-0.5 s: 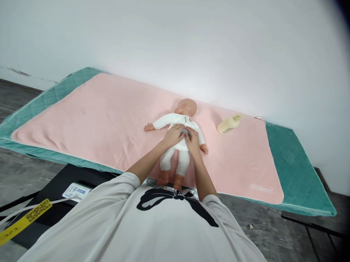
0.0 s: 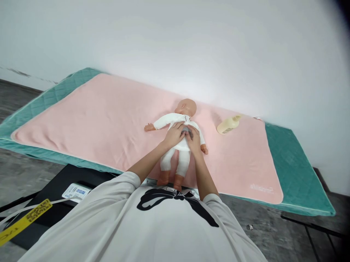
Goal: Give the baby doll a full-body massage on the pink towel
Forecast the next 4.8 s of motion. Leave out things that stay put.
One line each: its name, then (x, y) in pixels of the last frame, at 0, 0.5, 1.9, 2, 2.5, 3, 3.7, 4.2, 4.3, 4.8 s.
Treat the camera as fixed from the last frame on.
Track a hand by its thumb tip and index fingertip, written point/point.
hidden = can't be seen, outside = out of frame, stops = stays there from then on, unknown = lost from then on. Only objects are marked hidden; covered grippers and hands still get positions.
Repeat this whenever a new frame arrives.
left hand: (184, 132)/(187, 127) (184, 132)/(188, 127) (183, 139)/(187, 135) (181, 144)/(185, 142) (179, 151)/(182, 149) (179, 149)/(182, 147) (181, 145)/(184, 142) (182, 143)/(185, 139) stops
right hand: (187, 132)/(186, 126) (187, 132)/(185, 126) (192, 142)/(189, 137) (192, 148)/(188, 143) (186, 154)/(182, 149) (189, 151)/(184, 147) (186, 147)/(182, 143) (187, 144)/(183, 139) (186, 144)/(182, 139) (187, 143)/(185, 137)

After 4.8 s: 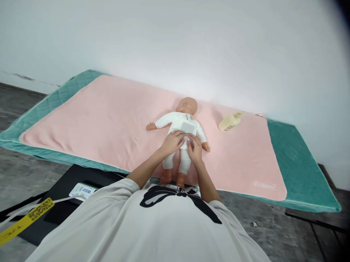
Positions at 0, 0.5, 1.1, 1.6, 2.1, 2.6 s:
left hand: (184, 140)/(188, 136) (185, 138)/(188, 133) (185, 134)/(189, 128) (185, 134)/(188, 129) (185, 131)/(188, 125) (186, 128)/(188, 123)
right hand: (189, 142)/(186, 136) (188, 138)/(186, 133) (188, 133)/(187, 126) (188, 132)/(186, 127) (188, 128)/(186, 123) (189, 126)/(186, 122)

